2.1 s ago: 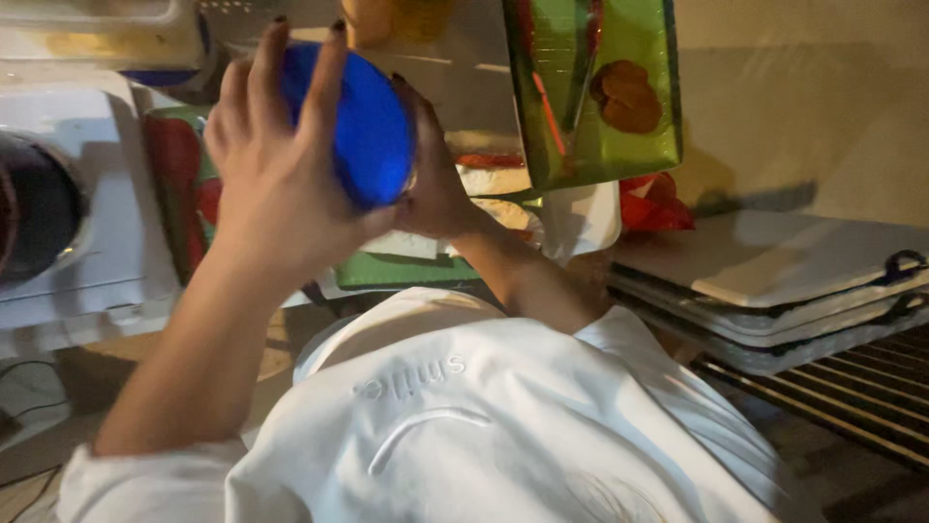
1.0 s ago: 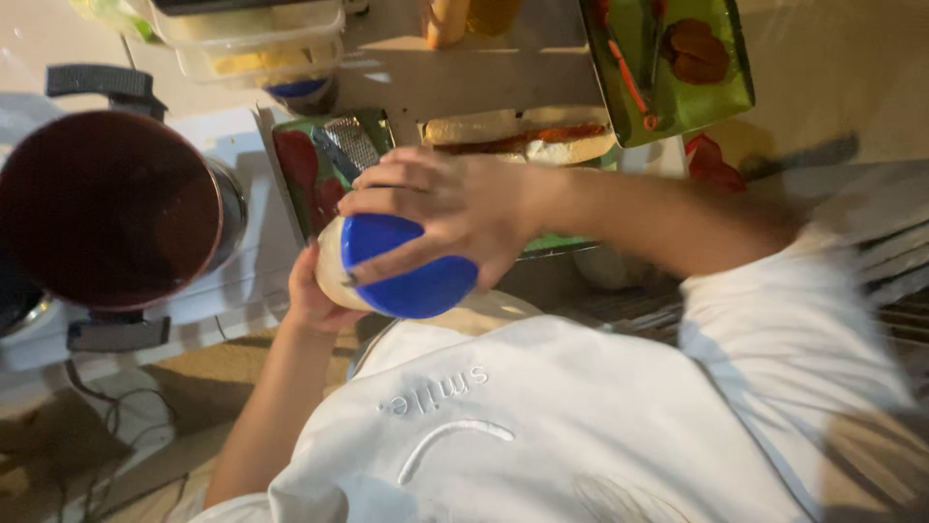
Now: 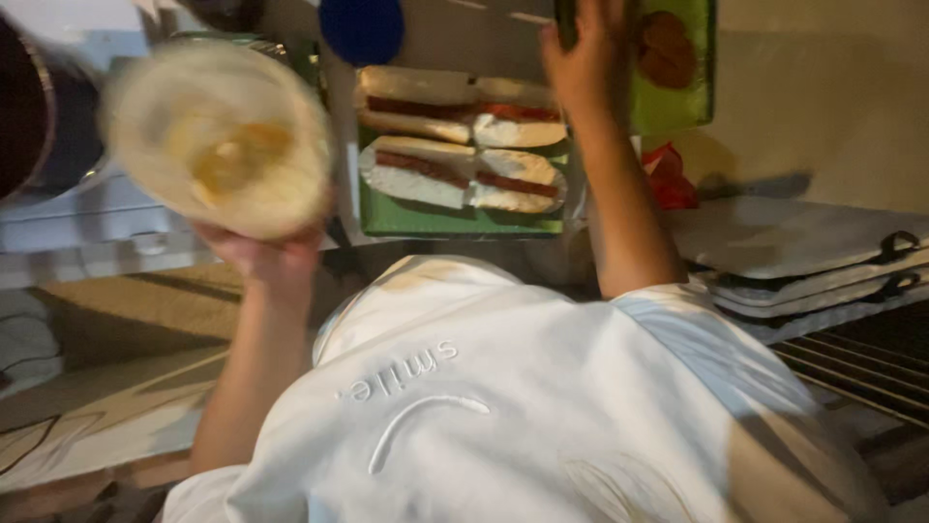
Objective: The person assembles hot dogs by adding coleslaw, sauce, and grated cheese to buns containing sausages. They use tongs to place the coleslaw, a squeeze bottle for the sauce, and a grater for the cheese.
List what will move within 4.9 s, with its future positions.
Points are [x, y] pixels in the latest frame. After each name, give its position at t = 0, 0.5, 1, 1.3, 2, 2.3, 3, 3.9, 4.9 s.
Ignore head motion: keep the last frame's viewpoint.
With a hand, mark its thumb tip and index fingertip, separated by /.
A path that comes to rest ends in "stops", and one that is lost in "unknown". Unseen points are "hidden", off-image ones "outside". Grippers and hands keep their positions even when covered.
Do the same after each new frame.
clear plastic coleslaw tub: [221, 139] [273, 149] [373, 196] [392, 197] [356, 158] [356, 139] [314, 113] [280, 161] [293, 163]
red-tipped metal tongs: [597, 26] [595, 30] [611, 157] [487, 212] [461, 189] [452, 163] [505, 66] [457, 97] [500, 98]
left hand: [211, 188]/[258, 123] [251, 210]/[287, 139] [289, 226]/[305, 118] [308, 231]/[315, 118] [274, 198]/[297, 110] [270, 177]/[296, 87] [231, 146]/[279, 92] [191, 190]/[243, 140] [205, 186]/[260, 138]
right hand: [538, 31]/outside [581, 49]/outside [694, 222]/[680, 88] [534, 246]/[504, 155] [523, 214]/[504, 149] [519, 195]/[504, 120] [570, 129]/[573, 57] [501, 122]/[494, 84] [539, 120]/[534, 86]

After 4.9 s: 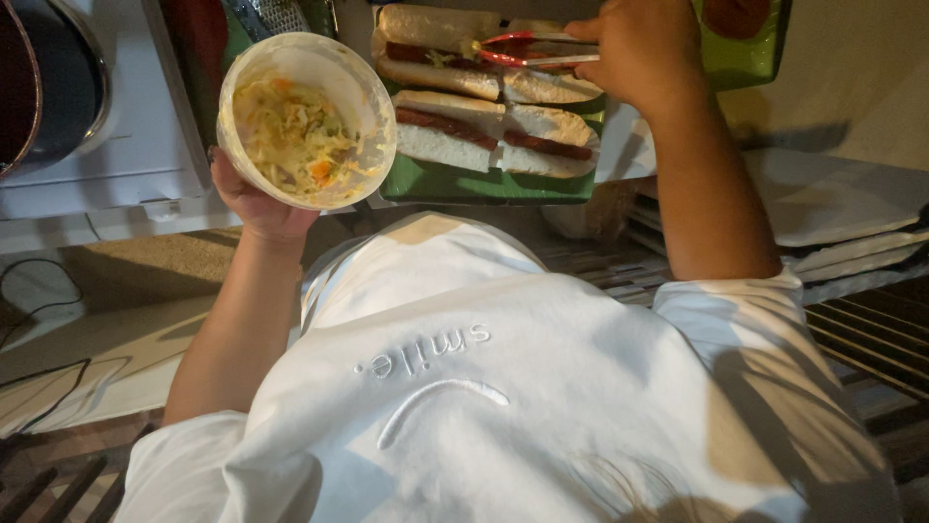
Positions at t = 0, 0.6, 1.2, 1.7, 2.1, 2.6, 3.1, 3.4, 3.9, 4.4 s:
clear plastic coleslaw tub: [306, 122] [303, 119] [302, 111] [309, 107] [315, 108] [384, 100] [409, 65] [429, 57] [430, 47] [405, 53]
red-tipped metal tongs: [537, 49] [490, 52] [547, 56] [536, 75] [525, 95] [504, 133] [487, 137] [517, 147] [582, 141] [580, 126]
left hand: [213, 151]/[268, 92] [210, 147]/[265, 93] [210, 137]/[266, 84] [216, 128]/[268, 76] [221, 136]/[270, 72] [293, 113]/[326, 18] [326, 77]/outside [347, 61]/outside [346, 55]/outside [312, 60]/outside
right hand: [576, 72]/[574, 31] [530, 71]/[522, 29] [588, 73]/[587, 35] unknown

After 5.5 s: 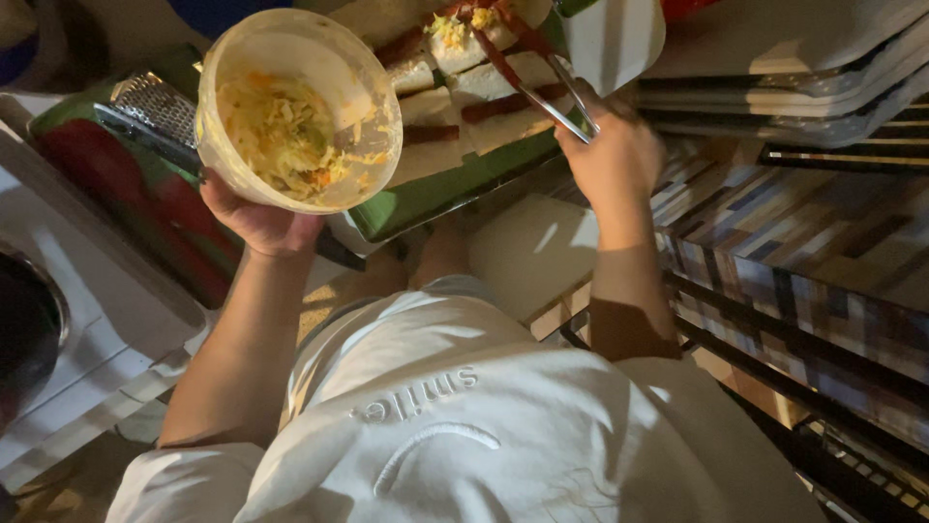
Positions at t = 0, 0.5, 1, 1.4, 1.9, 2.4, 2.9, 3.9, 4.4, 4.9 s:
clear plastic coleslaw tub: [298, 112] [293, 110] [288, 113] [283, 116] [287, 120] [291, 118] [275, 137] [295, 143] [310, 141] [302, 135]
red-tipped metal tongs: [537, 73] [539, 64] [542, 58] [542, 66] [509, 65] [557, 65] [580, 116] [409, 171] [420, 163] [416, 161]
left hand: [205, 177]/[249, 99] [200, 178]/[241, 97] [194, 181]/[234, 100] [193, 185]/[233, 104] [198, 182]/[239, 101] [202, 184]/[246, 105] [185, 191]/[220, 100] [199, 196]/[226, 101] [214, 186]/[260, 113] [208, 184]/[245, 112]
right hand: [558, 126]/[573, 97] [559, 105]/[570, 77] [559, 101]/[574, 58] [562, 114]/[575, 78] [537, 116]/[547, 72] [566, 111]/[581, 87] [620, 182]/[636, 106] [495, 218]/[472, 149] [489, 204]/[471, 134] [491, 205]/[467, 135]

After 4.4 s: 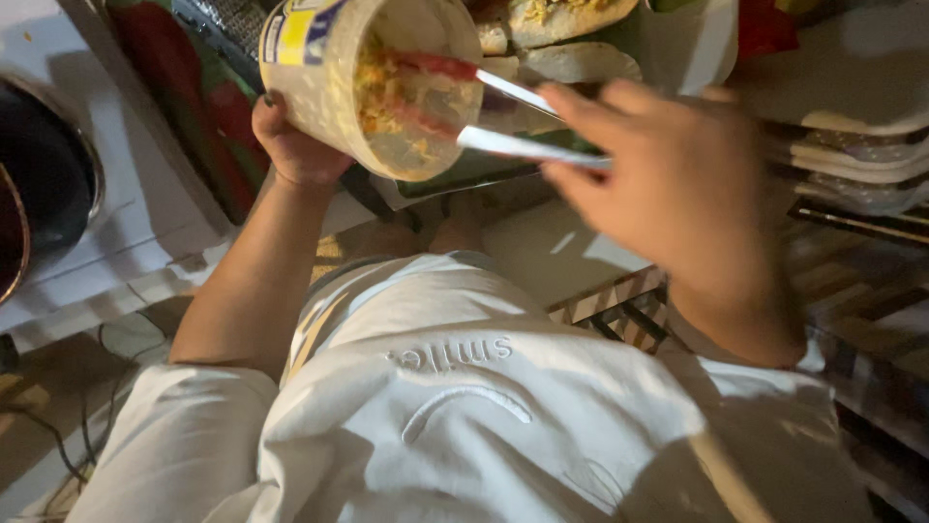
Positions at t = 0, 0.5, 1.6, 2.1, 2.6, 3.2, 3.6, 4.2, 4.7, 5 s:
clear plastic coleslaw tub: [372, 80] [364, 73] [370, 70] [401, 58] [284, 78] [292, 85] [294, 85] [298, 87] [292, 88] [290, 90]
red-tipped metal tongs: [486, 113] [484, 110] [513, 105] [568, 103] [516, 123] [522, 120] [529, 127] [570, 114] [529, 140] [516, 130]
left hand: [271, 100]/[330, 41] [265, 98]/[315, 38] [274, 91]/[326, 31] [315, 80]/[348, 6] [195, 105]/[241, 37] [196, 109]/[249, 43] [198, 109]/[253, 41] [200, 106]/[254, 41] [193, 110]/[247, 45] [191, 110]/[243, 46]
right hand: [542, 171]/[545, 94] [545, 172]/[542, 93] [582, 163]/[581, 90] [632, 159]/[642, 92] [545, 155]/[545, 100] [564, 163]/[568, 117] [573, 166]/[582, 125] [616, 150]/[619, 108] [574, 175]/[580, 124] [561, 166]/[560, 122]

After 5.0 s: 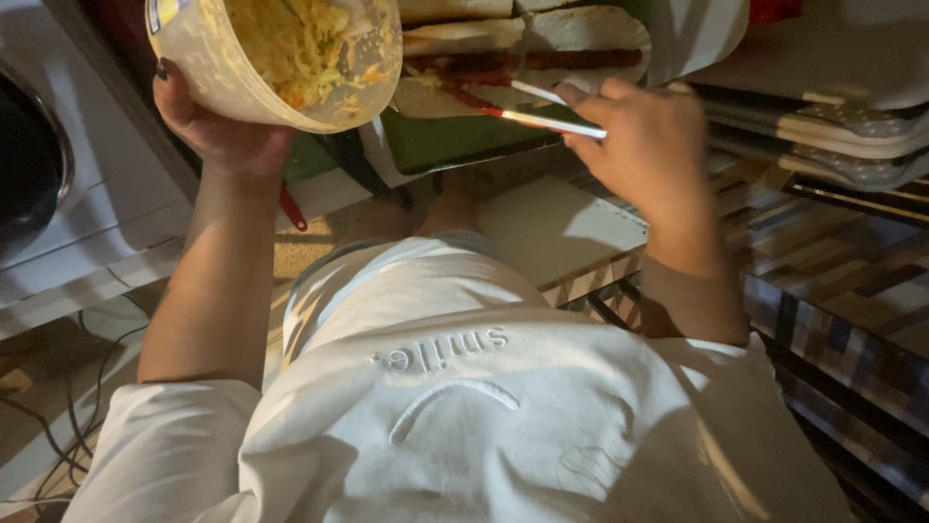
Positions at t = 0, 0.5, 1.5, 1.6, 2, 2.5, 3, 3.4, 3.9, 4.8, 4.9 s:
clear plastic coleslaw tub: [276, 55] [276, 49] [282, 51] [284, 52] [288, 53] [341, 61] [363, 55] [374, 52] [355, 55] [338, 58] [339, 62]
red-tipped metal tongs: [520, 102] [551, 86] [575, 93] [577, 92] [573, 101] [536, 102] [551, 83] [636, 85] [625, 92] [633, 68] [632, 75]
left hand: [166, 77]/[221, 4] [164, 76]/outside [174, 84]/[233, 8] [172, 79]/[229, 5] [175, 79]/[230, 5] [240, 86]/[291, 18] [251, 71]/[305, 3] [257, 63]/outside [245, 67]/outside [232, 94]/outside [238, 97]/outside
right hand: [566, 141]/[567, 93] [595, 132]/[602, 78] [614, 130]/[627, 93] [617, 129]/[626, 92] [616, 146]/[622, 97] [646, 190]/[652, 84] [624, 146]/[631, 52] [744, 184]/[763, 95] [667, 140]/[683, 102] [681, 99]/[681, 50] [691, 99]/[686, 55]

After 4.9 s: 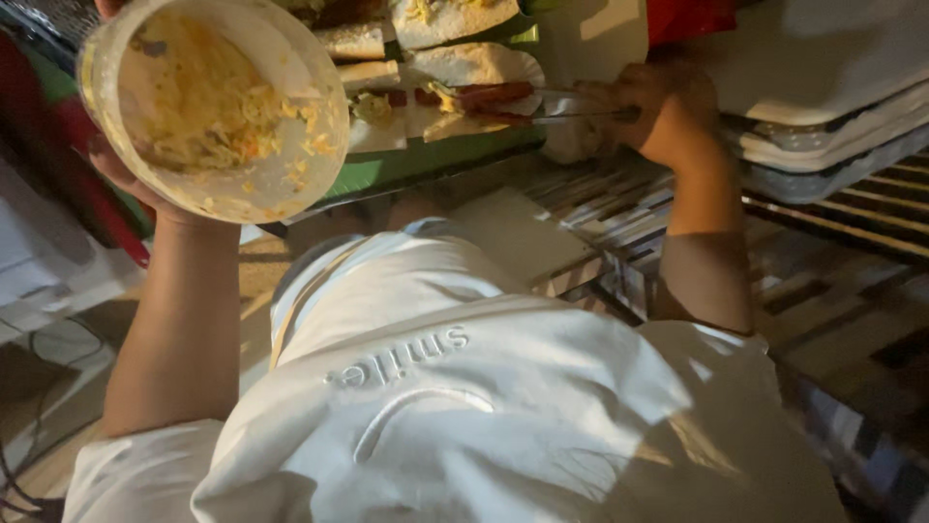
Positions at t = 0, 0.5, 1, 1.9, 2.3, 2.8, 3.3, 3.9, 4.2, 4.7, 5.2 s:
clear plastic coleslaw tub: [215, 105] [216, 112] [218, 119] [225, 119] [238, 116] [212, 118] [215, 111] [217, 131] [234, 81] [254, 57] [244, 57]
red-tipped metal tongs: [537, 102] [543, 93] [518, 104] [522, 99] [571, 102] [549, 103] [534, 86] [584, 44] [553, 12] [186, 118] [299, 60]
right hand: [595, 124]/[585, 82] [600, 115]/[595, 74] [581, 126]/[564, 80] [583, 122]/[575, 77] [638, 127]/[671, 110] [607, 133]/[638, 102] [595, 116]/[578, 64] [648, 100]/[653, 35] [621, 112]/[634, 12] [294, 118]/[259, 72] [403, 71]/[367, 10]

